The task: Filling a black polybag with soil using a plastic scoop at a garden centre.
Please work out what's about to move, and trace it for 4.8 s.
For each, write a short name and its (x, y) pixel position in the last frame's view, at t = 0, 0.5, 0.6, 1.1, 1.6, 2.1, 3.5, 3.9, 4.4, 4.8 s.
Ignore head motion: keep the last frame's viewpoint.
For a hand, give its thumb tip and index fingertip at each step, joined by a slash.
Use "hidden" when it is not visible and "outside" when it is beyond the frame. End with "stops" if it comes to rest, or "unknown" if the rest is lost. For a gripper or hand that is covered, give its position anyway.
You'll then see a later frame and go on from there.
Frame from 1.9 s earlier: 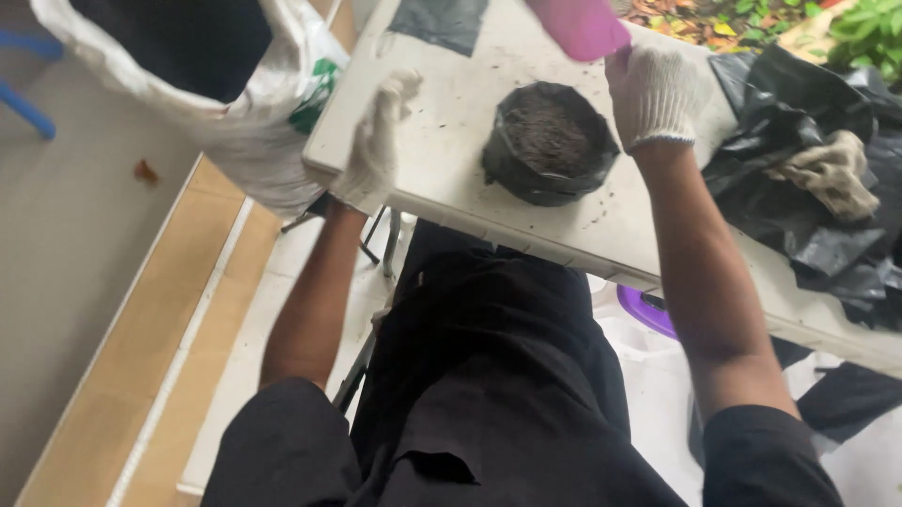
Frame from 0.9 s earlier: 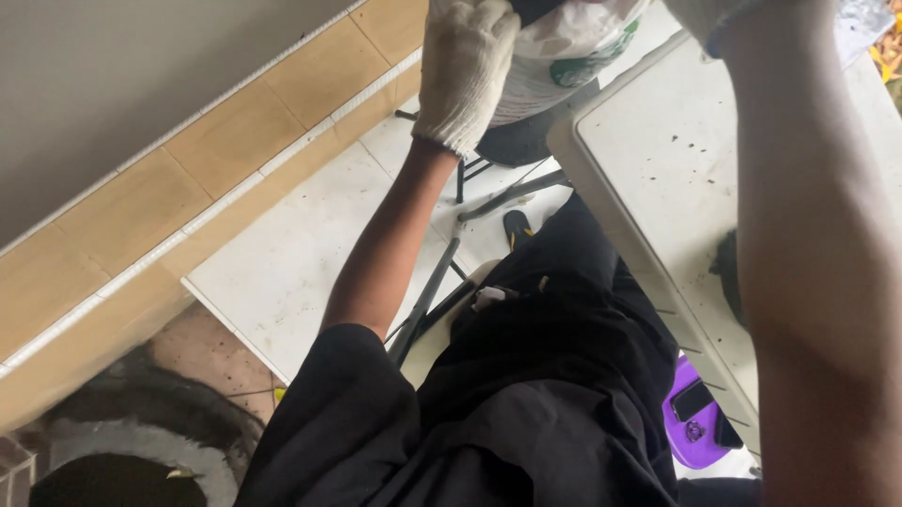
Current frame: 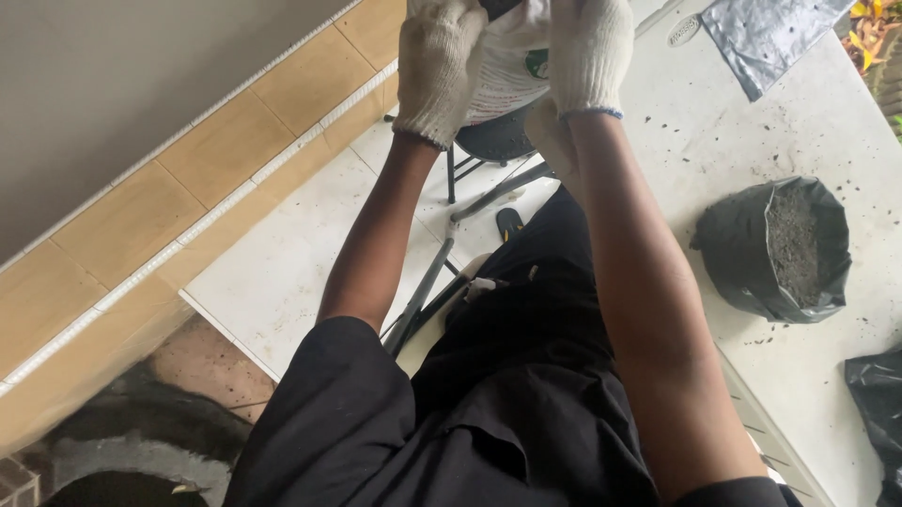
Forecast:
left hand: (458, 34)/(480, 33) (448, 45)/(459, 43) (437, 50)/(454, 47) (434, 61)/(446, 49) (443, 59)/(451, 42) (446, 58)/(451, 40) (457, 60)/(454, 51) (452, 62)/(456, 48) (477, 59)/(470, 47) (648, 84)/(645, 72)
right hand: outside/(574, 21) outside/(543, 11) (515, 4)/(518, 34) (515, 25)/(526, 41) (531, 24)/(538, 37) (524, 25)/(531, 42) (544, 9)/(553, 38) (535, 22)/(546, 45) (541, 4)/(555, 43) unknown

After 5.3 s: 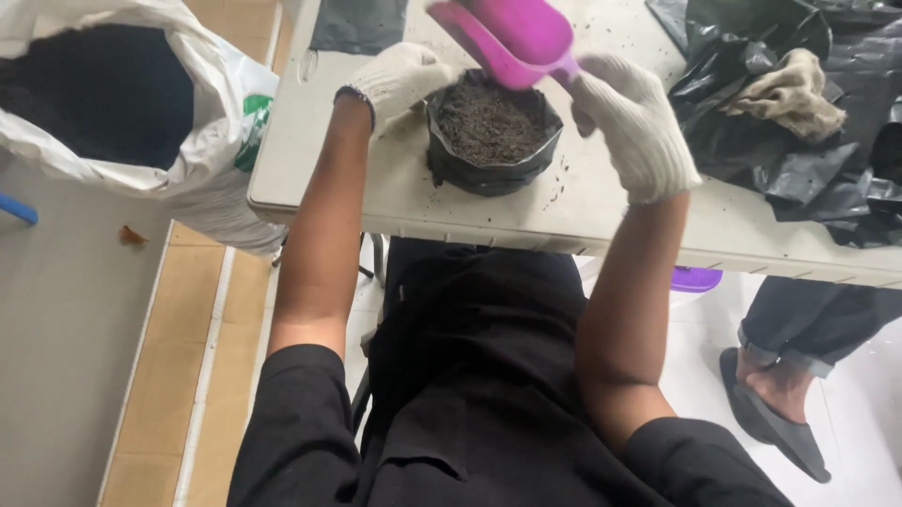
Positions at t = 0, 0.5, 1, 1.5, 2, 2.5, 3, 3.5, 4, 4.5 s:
pink plastic scoop: (510, 34) (592, 105) (602, 92) (580, 81) stops
black polybag filled with soil: (492, 132) (492, 132) (492, 132) (547, 138) (543, 142) stops
left hand: (453, 75)/(428, 84) (483, 70)/(472, 93) (496, 51)/(505, 88) (492, 39)/(488, 29) (492, 49)/(490, 43) (494, 65)/(494, 46) (500, 57)/(515, 55) (497, 55)/(491, 53) (497, 54)/(492, 53) (484, 73)/(489, 37)
right hand: (565, 67)/(582, 124) (709, 132)/(667, 121) (730, 93)/(721, 73) (681, 40)/(658, 71) (678, 51)/(664, 80) (686, 51)/(657, 73) (663, 55)/(656, 65) (667, 56)/(663, 73) (670, 55)/(662, 68) (676, 53)/(665, 62)

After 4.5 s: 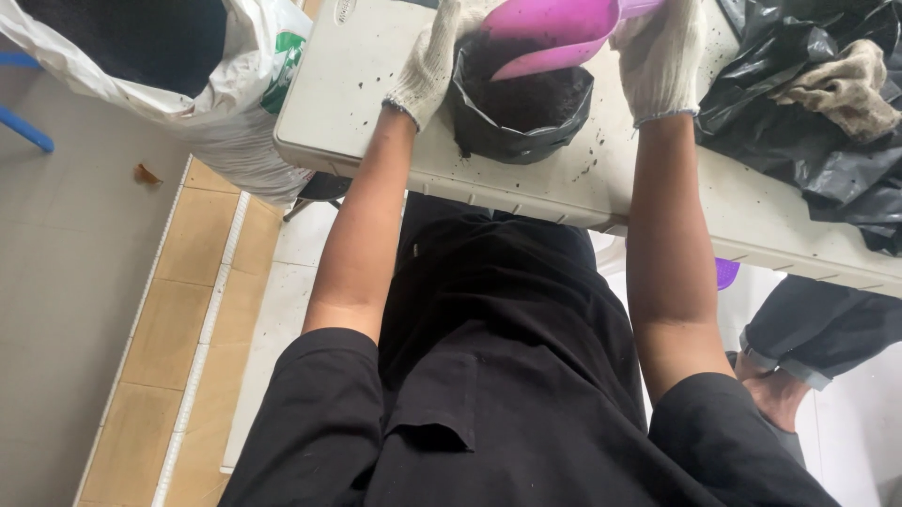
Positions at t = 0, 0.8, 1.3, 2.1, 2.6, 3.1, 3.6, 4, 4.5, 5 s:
pink plastic scoop: (555, 30) (568, 13) (556, 12) (563, 6) (574, 4) (583, 1) (592, 3) (570, 9) (575, 21) (591, 16)
left hand: (449, 28)/outside outside/(488, 18) outside/(493, 13) (444, 17)/outside outside/(490, 14) stops

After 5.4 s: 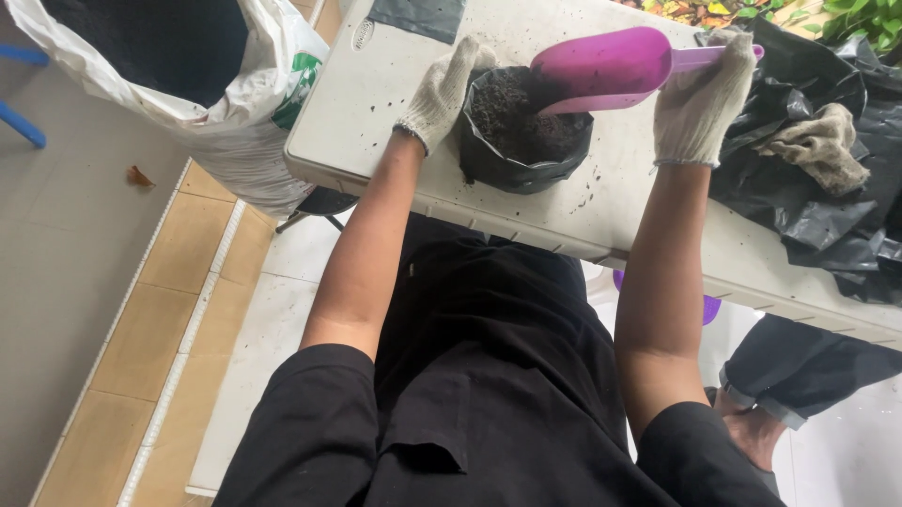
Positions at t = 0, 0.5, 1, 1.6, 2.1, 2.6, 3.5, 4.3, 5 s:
pink plastic scoop: (606, 69) (605, 57) (613, 55) (609, 56) (547, 93) (550, 99) (578, 73) (609, 80) (575, 89)
left hand: (466, 58)/(471, 34) (473, 42)/(504, 60) (473, 40)/(507, 59) (472, 42)/(503, 61) (469, 39)/(500, 62) (473, 43)/(505, 63) (467, 43)/(503, 67) (470, 41)/(507, 67) (466, 45)/(492, 86)
right hand: (732, 39)/(721, 56) (743, 35)/(717, 43) (754, 40)/(721, 45) (743, 38)/(712, 47) (641, 66)/(617, 81) (635, 82)/(625, 114) (623, 84)/(635, 85) (685, 86)/(690, 83) (633, 94)/(640, 91)

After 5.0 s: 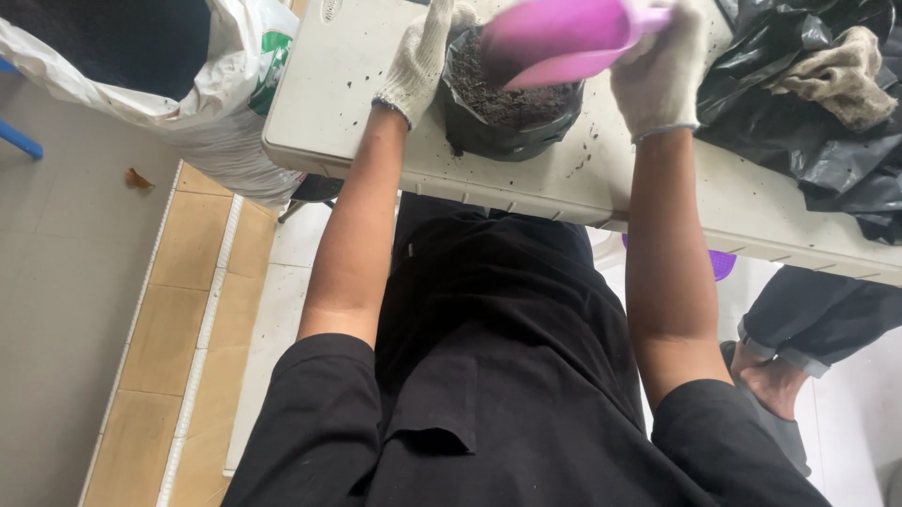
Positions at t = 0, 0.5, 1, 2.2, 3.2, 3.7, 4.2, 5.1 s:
pink plastic scoop: (564, 38) (533, 49) (534, 44) (531, 50) (595, 2) (552, 16) (525, 35) (523, 25)
left hand: outside/(472, 45) outside/(482, 25) (423, 6)/(473, 3) (419, 4)/(480, 2) (495, 43)/(486, 53) outside/(470, 16) (410, 1)/(462, 6) (417, 6)/(461, 11)
right hand: (628, 37)/(634, 32) (631, 18)/(617, 28) (606, 54)/(619, 37) (640, 12)/(623, 17) (698, 14)/(688, 41) (643, 4)/(649, 19) (602, 22)/(615, 17) outside

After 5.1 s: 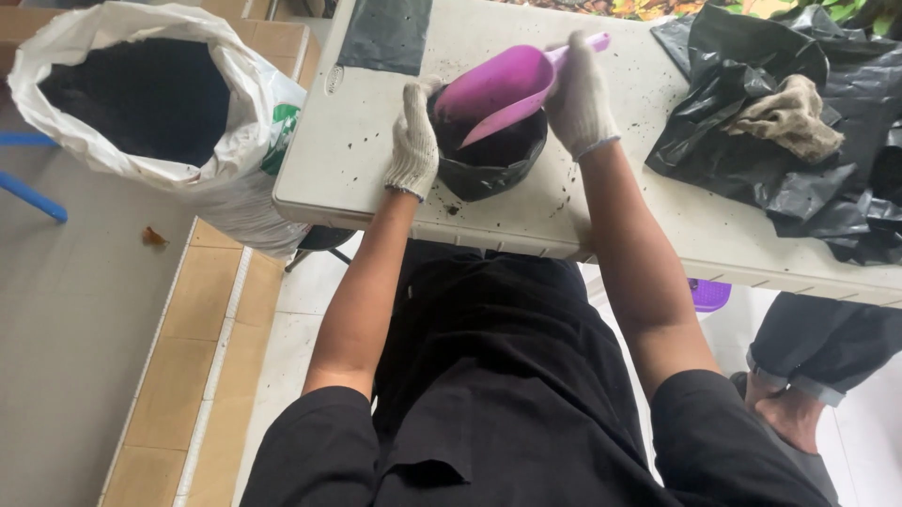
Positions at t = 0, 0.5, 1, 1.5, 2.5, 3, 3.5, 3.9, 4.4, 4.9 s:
pink plastic scoop: (500, 92) (518, 81) (524, 82) (533, 83) (503, 98) stops
left hand: (407, 83)/(446, 83) (409, 89)/(445, 82) (410, 90)/(443, 86) (411, 89)/(444, 87) (413, 104)/(434, 83) (400, 92)/(437, 85) (402, 92)/(438, 82) (404, 92)/(439, 84) (404, 90)/(422, 87) (403, 91)/(407, 84)
right hand: (560, 43)/(560, 57) (585, 39)/(587, 48) (594, 38)/(590, 48) (598, 40)/(606, 48) (560, 82)/(563, 70) (553, 78)/(558, 87) (558, 81)/(558, 74) (550, 81)/(552, 81) (554, 89)/(546, 55) (547, 76)/(559, 63)

